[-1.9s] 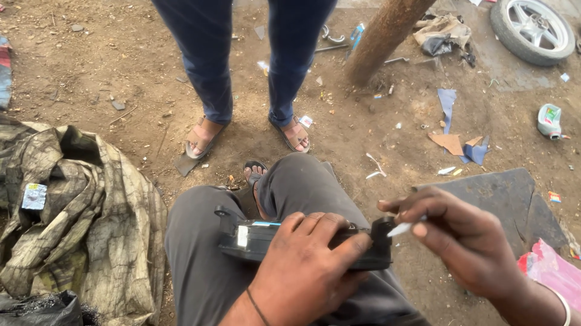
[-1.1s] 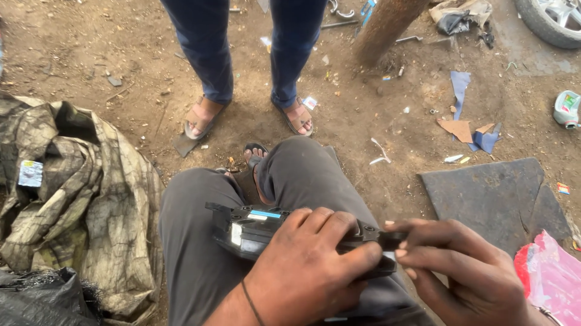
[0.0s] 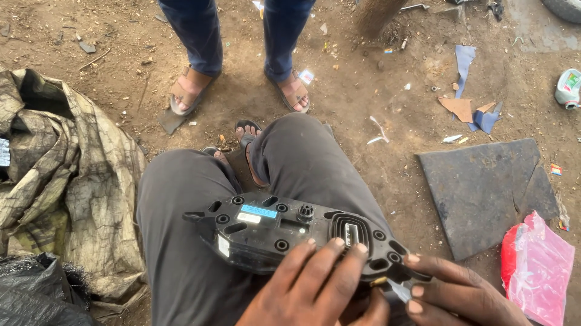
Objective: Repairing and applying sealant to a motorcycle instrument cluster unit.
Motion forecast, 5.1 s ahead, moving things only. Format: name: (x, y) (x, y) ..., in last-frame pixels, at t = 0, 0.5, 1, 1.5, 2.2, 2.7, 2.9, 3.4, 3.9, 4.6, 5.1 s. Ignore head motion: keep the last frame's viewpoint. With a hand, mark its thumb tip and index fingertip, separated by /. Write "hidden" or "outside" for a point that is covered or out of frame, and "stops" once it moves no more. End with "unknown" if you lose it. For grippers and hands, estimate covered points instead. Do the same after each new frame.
small white sealant tube: (400, 291) (415, 317) (412, 316) (409, 316) (404, 308) (395, 304) (390, 306) (392, 282) (395, 243) (389, 252) (395, 244)
left hand: (367, 295)/(376, 284) (363, 289)/(367, 266) (367, 278)/(365, 264) (370, 286)/(367, 266) (374, 285)/(372, 281) (365, 293)/(371, 278) (366, 299)/(371, 281) (359, 285)/(369, 274) (363, 270)/(375, 255) (360, 271)/(373, 253) (363, 277)/(378, 256)
right hand: (425, 316)/(426, 292) (478, 293)/(466, 283) (534, 298)/(524, 288) (484, 311)/(478, 299) (435, 313)/(442, 309) (411, 311)/(420, 293) (412, 316)/(412, 307) (403, 284)/(409, 269) (417, 253)/(395, 230) (406, 263)/(393, 245) (412, 253)/(398, 235)

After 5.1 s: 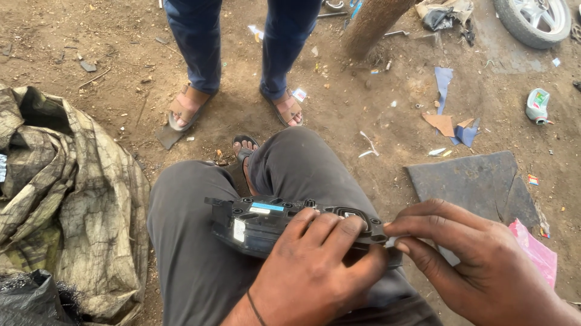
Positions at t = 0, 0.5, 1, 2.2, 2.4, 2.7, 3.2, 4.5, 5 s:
left hand: (366, 272)/(379, 252) (366, 283)/(383, 247) (366, 272)/(385, 252) (372, 282)/(364, 248) (371, 280)/(362, 245) (369, 282)/(362, 245) (368, 283)/(362, 243) (369, 284)/(360, 236) (371, 284)/(360, 231)

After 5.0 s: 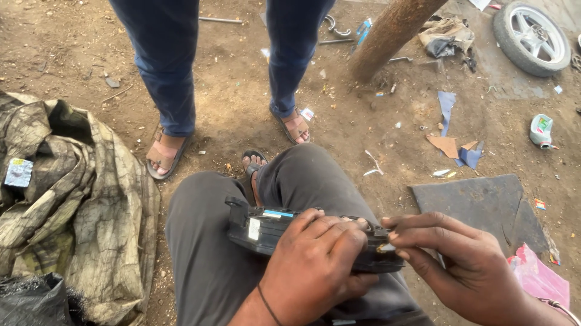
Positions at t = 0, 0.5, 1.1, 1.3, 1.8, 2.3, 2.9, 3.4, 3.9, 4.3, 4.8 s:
small white sealant tube: (389, 247) (397, 249) (393, 250) (393, 250) (392, 247) (395, 246) (399, 248) (400, 247) (402, 245) (397, 247) (468, 212)
left hand: (371, 285)/(361, 234) (370, 282)/(361, 230) (374, 290)/(361, 238) (371, 287)/(360, 238) (368, 288)/(357, 241) (366, 287)/(356, 249) (372, 285)/(358, 244) (374, 287)/(357, 246) (374, 283)/(357, 246) stops
right hand: (404, 252)/(396, 242) (410, 252)/(401, 242) (405, 258)/(394, 246) (402, 255)/(392, 245) (391, 248)/(383, 238) (395, 249)/(385, 238) (402, 256)/(392, 243) (403, 259)/(392, 248) (402, 251)/(393, 240) (397, 253)/(389, 241) (478, 216)/(465, 202)

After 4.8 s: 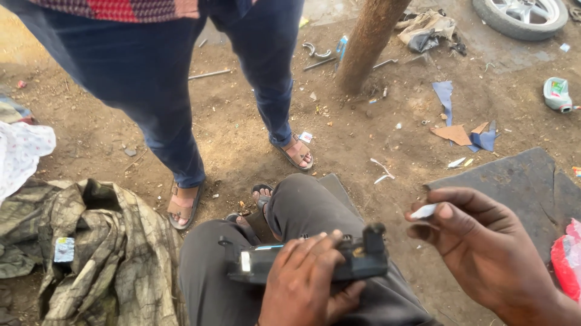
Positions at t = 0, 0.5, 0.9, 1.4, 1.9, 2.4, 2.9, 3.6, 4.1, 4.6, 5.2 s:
black motorcycle instrument cluster: (307, 261) (318, 259) (321, 251) (310, 250) (309, 243) (318, 254) (312, 246) (301, 249) (288, 257) (286, 250) (282, 248)
small white sealant tube: (425, 211) (412, 248) (402, 256) (386, 290) (370, 325) outside outside outside outside outside (394, 313)
left hand: (363, 286)/(336, 261) (360, 284)/(335, 218) (377, 277)/(337, 219) (365, 273)/(326, 228) (353, 274)/(339, 221) (360, 268)/(353, 222) (353, 274)/(337, 246) (353, 277)/(322, 219) (345, 295)/(313, 237) (341, 292)/(313, 238) (339, 288)/(315, 229)
right hand: (451, 209)/(435, 198) (437, 254)/(425, 248) (421, 260)/(408, 252) (388, 325)/outside outside/(384, 323) outside/(389, 321) (402, 259)/(405, 248) (362, 233)/(367, 230) outside/(404, 323) outside (405, 322)/(401, 316)

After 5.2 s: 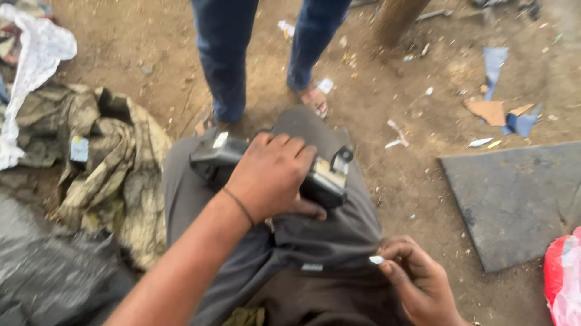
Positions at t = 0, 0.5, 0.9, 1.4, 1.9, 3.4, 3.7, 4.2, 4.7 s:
black motorcycle instrument cluster: (270, 172) (278, 173) (280, 163) (280, 166) (279, 168) (280, 170) (278, 171) stops
small white sealant tube: (378, 260) (371, 196) (368, 199) (368, 197) (361, 201) (364, 197) (368, 191) (362, 186) (362, 187)
left hand: (320, 218)/(306, 159) (355, 209)/(315, 147) (357, 203)/(329, 149) (348, 209)/(354, 176) (346, 210)/(348, 170) (348, 211)/(339, 156) (351, 210)/(337, 154) stops
right hand: (383, 265)/(380, 259) (376, 199)/(376, 187) (369, 198)/(371, 185) (367, 196)/(369, 182) (362, 191)/(365, 179) (361, 189)/(364, 178) (369, 190)/(371, 180) (364, 186)/(366, 174) (359, 185)/(360, 172)

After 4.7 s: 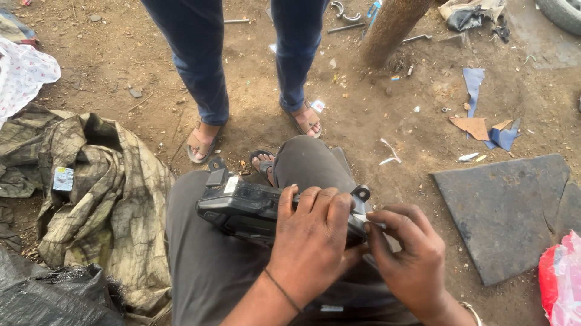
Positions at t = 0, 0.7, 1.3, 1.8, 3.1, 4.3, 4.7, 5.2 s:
black motorcycle instrument cluster: (281, 214) (281, 217) (281, 218) (287, 218) (306, 224) (328, 217) (318, 213) (322, 224)
small white sealant tube: (369, 222) (367, 221) (371, 222) (384, 223) (373, 307) hidden hidden hidden
left hand: (366, 252)/(347, 198) (364, 250)/(345, 197) (362, 251)/(344, 199) (368, 250)/(346, 198) (371, 257)/(351, 194) (336, 245)/(321, 192) (349, 243)/(330, 184) (344, 254)/(342, 203)
right hand: (369, 225)/(371, 213) (370, 226)/(370, 214) (372, 225)/(375, 213) (387, 230)/(386, 217) (386, 319)/(384, 306) (384, 237)/(383, 201) (369, 245)/(369, 208) (365, 263)/(374, 217)

